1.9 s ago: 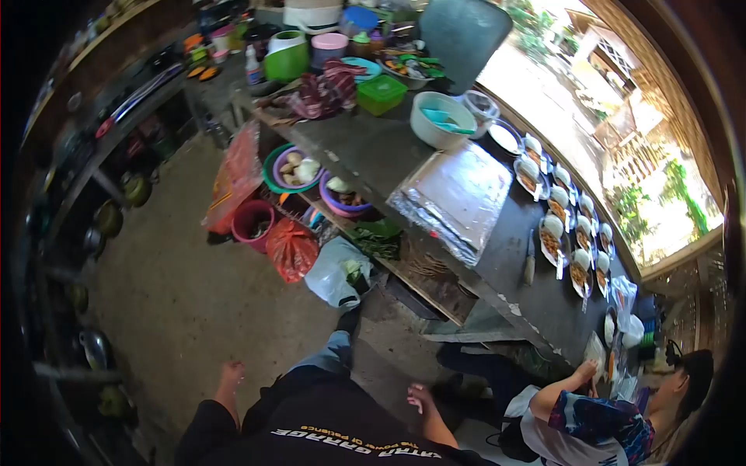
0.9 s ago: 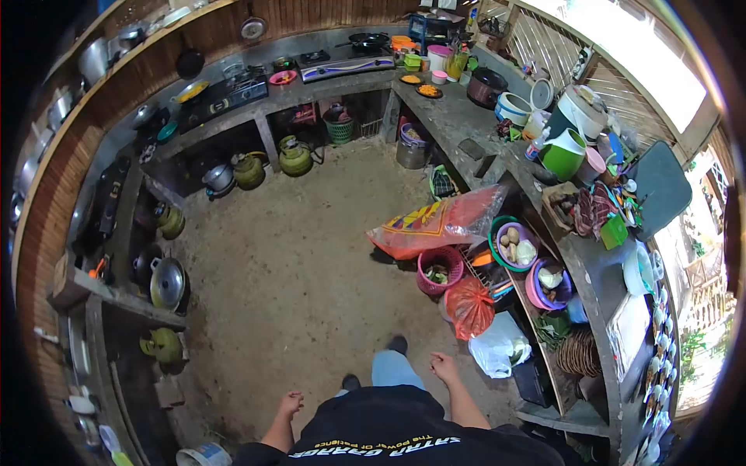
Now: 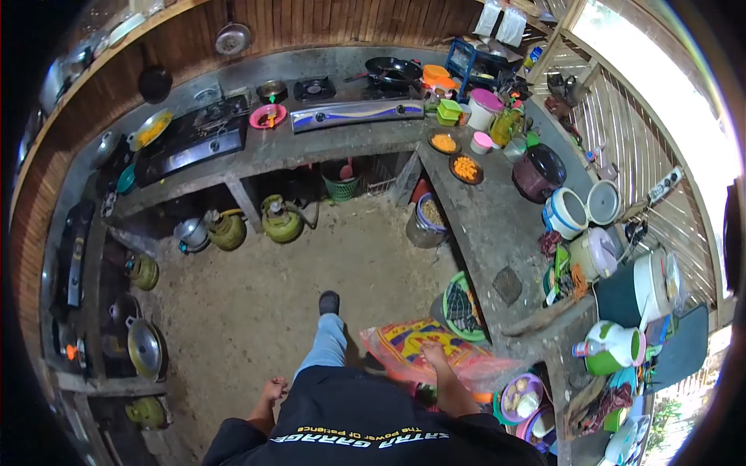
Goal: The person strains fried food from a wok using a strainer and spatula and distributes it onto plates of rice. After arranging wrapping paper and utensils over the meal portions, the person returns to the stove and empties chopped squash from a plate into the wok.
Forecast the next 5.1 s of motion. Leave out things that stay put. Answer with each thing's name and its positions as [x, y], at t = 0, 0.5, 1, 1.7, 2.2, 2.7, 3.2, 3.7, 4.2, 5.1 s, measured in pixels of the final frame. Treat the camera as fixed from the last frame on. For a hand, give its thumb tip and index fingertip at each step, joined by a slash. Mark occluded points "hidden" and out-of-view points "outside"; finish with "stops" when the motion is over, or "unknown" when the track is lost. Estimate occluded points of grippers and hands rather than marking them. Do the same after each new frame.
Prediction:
left hand: [285, 381]/[286, 379] [288, 215]/[289, 218] [354, 89]/[352, 86] [360, 76]/[358, 73] [361, 76]/[359, 72] [362, 77]/[359, 72] [360, 78]/[357, 72] [360, 79]/[357, 73] [359, 79]/[357, 71] [440, 151]/[441, 147]
right hand: [421, 347]/[419, 346] [406, 248]/[404, 247] [411, 137]/[411, 137] [402, 109]/[403, 108] [403, 112]/[402, 110] [403, 110]/[402, 110] [402, 111]/[402, 108] [402, 110]/[402, 107] [401, 110]/[403, 105] [473, 171]/[476, 170]

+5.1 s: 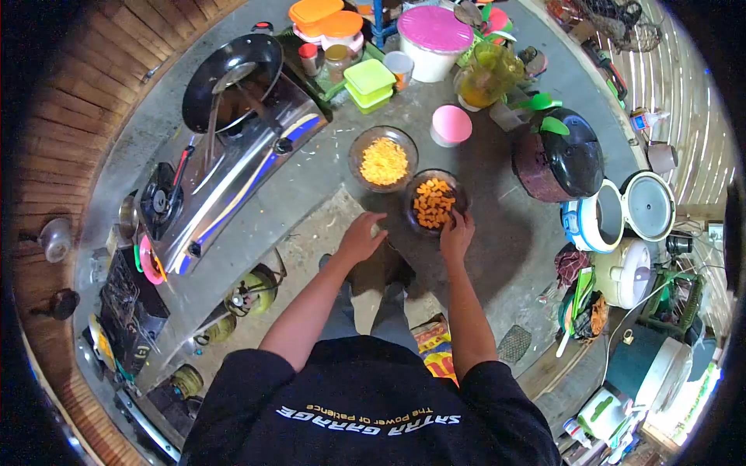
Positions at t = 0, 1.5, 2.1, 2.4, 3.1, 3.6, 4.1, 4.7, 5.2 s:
brown plate: [435, 203] [155, 134] [145, 115] [152, 104] [152, 102] [155, 102] [154, 102] [160, 99] [160, 98]
chopped orange squash: [434, 203] [158, 129] [150, 111] [160, 99] [159, 98] [162, 100] [158, 100] [166, 97] [168, 94]
left hand: [382, 232]/[381, 215] [171, 151]/[168, 134] [155, 127]/[149, 121] [163, 119]/[155, 113] [160, 120]/[151, 117] [165, 119]/[156, 115] [164, 119]/[155, 115] [169, 118]/[160, 114] [169, 116]/[160, 112]
right hand: [449, 218]/[453, 209] [194, 125]/[186, 83] [188, 113]/[173, 101] [201, 102]/[188, 93] [194, 91]/[188, 82] [203, 102]/[199, 94] [195, 90]/[189, 84] [205, 97]/[198, 94] [201, 90]/[194, 78]

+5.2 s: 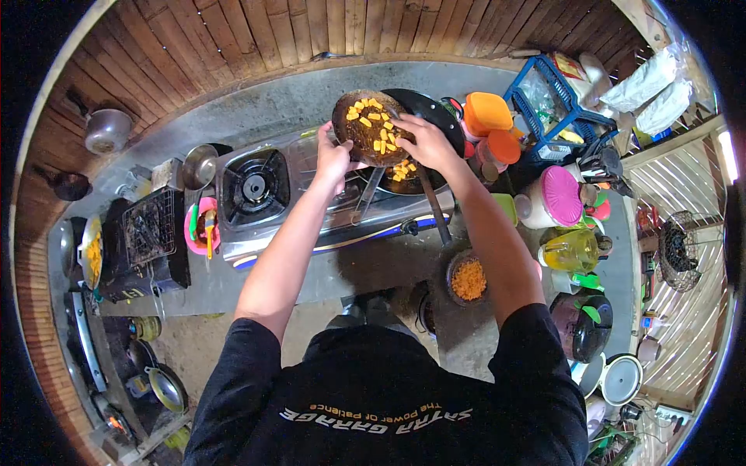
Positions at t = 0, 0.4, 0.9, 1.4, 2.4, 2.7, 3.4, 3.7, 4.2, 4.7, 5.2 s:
brown plate: [371, 128] [380, 131] [374, 129] [384, 122] [401, 107] [407, 107] [407, 122] [392, 128] [383, 104] [402, 144] [463, 322]
chopped orange squash: [374, 127] [381, 133] [397, 149] [400, 161] [401, 171] stops
left hand: [351, 141]/[336, 122] [361, 142]/[349, 120] [353, 141]/[340, 120] [361, 136]/[352, 111] [367, 125]/[361, 96] [372, 124]/[362, 95] [369, 134]/[366, 104] [362, 138]/[358, 106] [350, 122]/[338, 90] [365, 163]/[347, 136] [426, 322]/[431, 291]
right hand: [397, 143]/[394, 122] [375, 140]/[366, 117] [412, 151]/[405, 139] [415, 154]/[398, 138] [421, 167]/[402, 142] [407, 159]/[392, 128] [403, 151]/[391, 118] [420, 170]/[411, 145] [430, 158]/[432, 155] [444, 169]/[468, 149] [468, 357]/[488, 340]

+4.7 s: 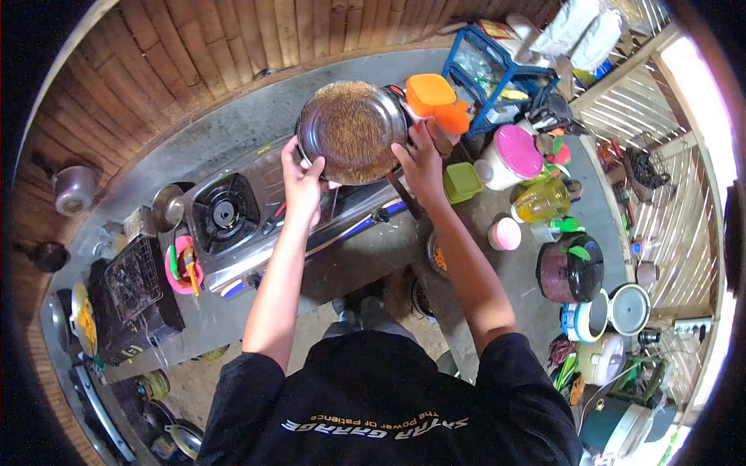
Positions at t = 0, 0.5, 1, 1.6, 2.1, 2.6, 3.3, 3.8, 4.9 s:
brown plate: [352, 133] [466, 293] [521, 433] outside outside outside outside outside outside
left hand: [321, 158]/[300, 137] [418, 294]/[414, 263] [495, 398]/[504, 386] outside outside outside outside outside outside
right hand: [396, 147]/[414, 124] [469, 319]/[483, 298] [495, 441]/[509, 436] outside outside outside outside outside outside

